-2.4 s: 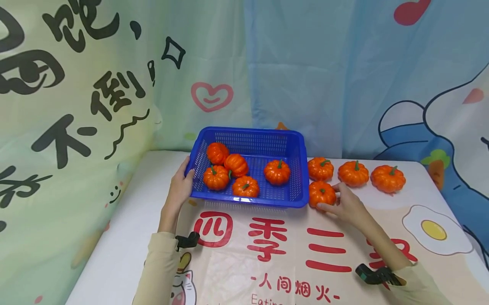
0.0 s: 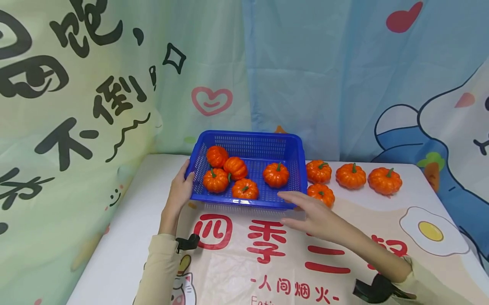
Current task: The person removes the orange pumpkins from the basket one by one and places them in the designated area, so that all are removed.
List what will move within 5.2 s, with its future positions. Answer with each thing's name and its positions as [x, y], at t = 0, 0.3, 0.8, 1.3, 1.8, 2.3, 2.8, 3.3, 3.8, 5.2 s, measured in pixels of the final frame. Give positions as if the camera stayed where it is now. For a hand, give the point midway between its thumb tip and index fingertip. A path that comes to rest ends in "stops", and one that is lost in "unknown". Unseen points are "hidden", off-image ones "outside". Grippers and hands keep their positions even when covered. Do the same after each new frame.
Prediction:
orange pumpkin: [235, 169] [235, 169] [235, 169] [236, 167] [238, 168] [237, 158] [257, 178] [311, 193] [350, 197] [357, 202]
right hand: [284, 205] [260, 191] [235, 169] [240, 166] [241, 166] [242, 158] [266, 175] [322, 189] [359, 196] [364, 202]

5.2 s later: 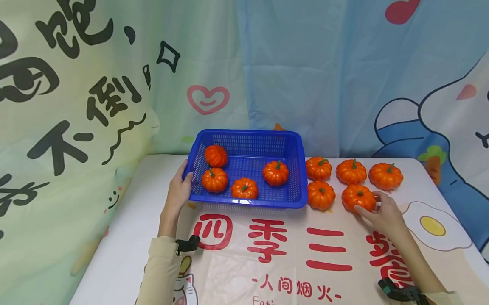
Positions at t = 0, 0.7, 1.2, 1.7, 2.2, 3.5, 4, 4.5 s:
right hand: [365, 199] [368, 197] [348, 194] [305, 201] [276, 201] [217, 152] [217, 153] [219, 158]

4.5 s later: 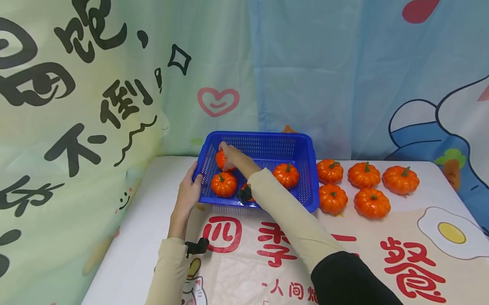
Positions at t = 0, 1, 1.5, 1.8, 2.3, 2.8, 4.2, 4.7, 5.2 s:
orange pumpkin: [225, 158] [256, 167] [272, 178] [276, 177] [306, 184] [376, 186] [419, 212] stops
right hand: [228, 160] [256, 167] [273, 176] [277, 177] [305, 180] [373, 180] [419, 206] [416, 210] [420, 205]

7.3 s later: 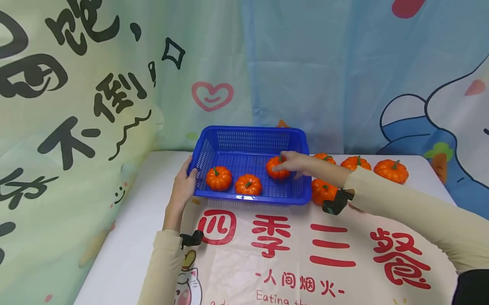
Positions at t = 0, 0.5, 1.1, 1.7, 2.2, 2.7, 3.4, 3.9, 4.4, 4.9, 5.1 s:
orange pumpkin: [278, 169] [273, 166] [272, 164] [278, 169] [297, 187] [333, 219] [329, 221] stops
right hand: [282, 161] [275, 161] [274, 159] [283, 166] [304, 184] [339, 215] [332, 220] [331, 220] [331, 221] [334, 215] [327, 219]

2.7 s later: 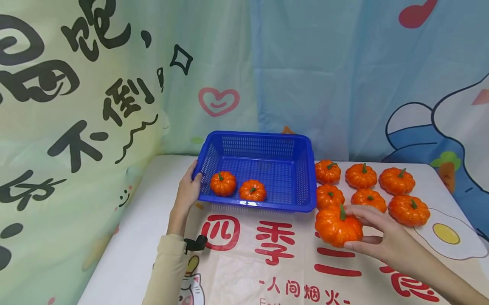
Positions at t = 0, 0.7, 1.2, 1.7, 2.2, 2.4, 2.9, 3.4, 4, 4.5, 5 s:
right hand: [345, 222] [337, 228] [337, 227] [336, 228] [340, 222] [333, 226] [317, 235] [305, 235] [281, 202] [262, 187] [255, 188]

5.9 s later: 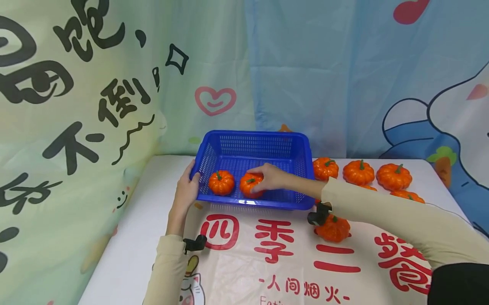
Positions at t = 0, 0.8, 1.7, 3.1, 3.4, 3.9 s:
orange pumpkin: [253, 185] [292, 219] [352, 212] [376, 234] stops
right hand: [255, 181] [293, 209] [356, 205] [376, 227] [376, 226] [377, 222]

